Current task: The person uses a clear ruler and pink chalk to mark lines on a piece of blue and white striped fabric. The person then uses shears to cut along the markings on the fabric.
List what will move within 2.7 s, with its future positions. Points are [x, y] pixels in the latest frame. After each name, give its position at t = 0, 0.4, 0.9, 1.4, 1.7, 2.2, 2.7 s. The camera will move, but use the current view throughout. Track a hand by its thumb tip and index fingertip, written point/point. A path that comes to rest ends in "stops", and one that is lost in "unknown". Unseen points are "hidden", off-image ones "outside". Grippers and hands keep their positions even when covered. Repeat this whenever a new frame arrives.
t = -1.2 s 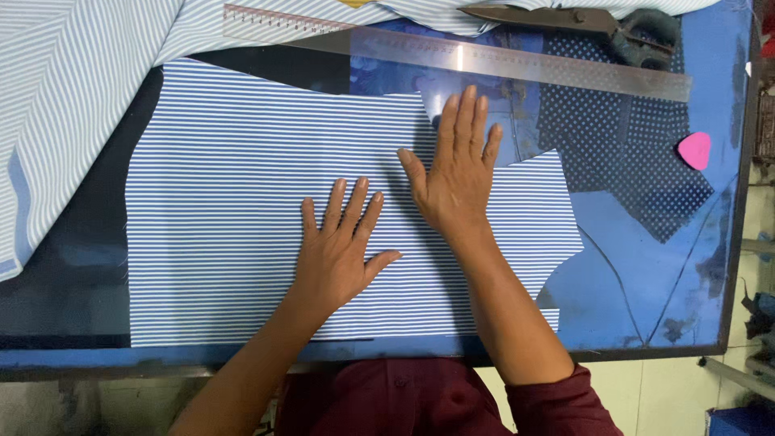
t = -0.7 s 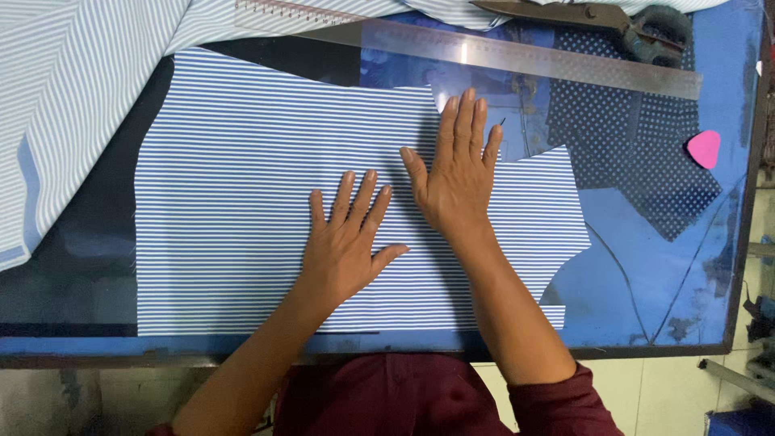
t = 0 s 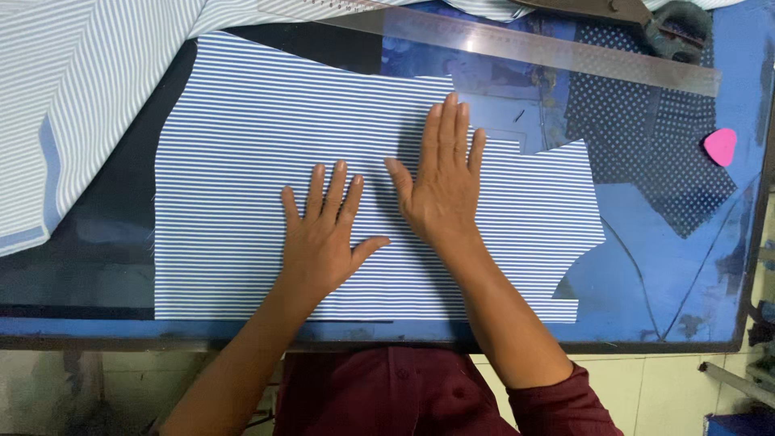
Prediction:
left hand: [389, 240]/[361, 178] [388, 242]/[357, 176] [376, 256]/[318, 173] [340, 251]/[303, 177] [396, 246]/[380, 191] [486, 253]/[491, 240] [515, 233]/[512, 226]
right hand: [385, 161]/[433, 108] [373, 170]/[415, 118] [344, 182]/[387, 125] [312, 201]/[347, 142] [433, 191]/[461, 158] [582, 219]/[597, 220] [573, 220]/[581, 231]

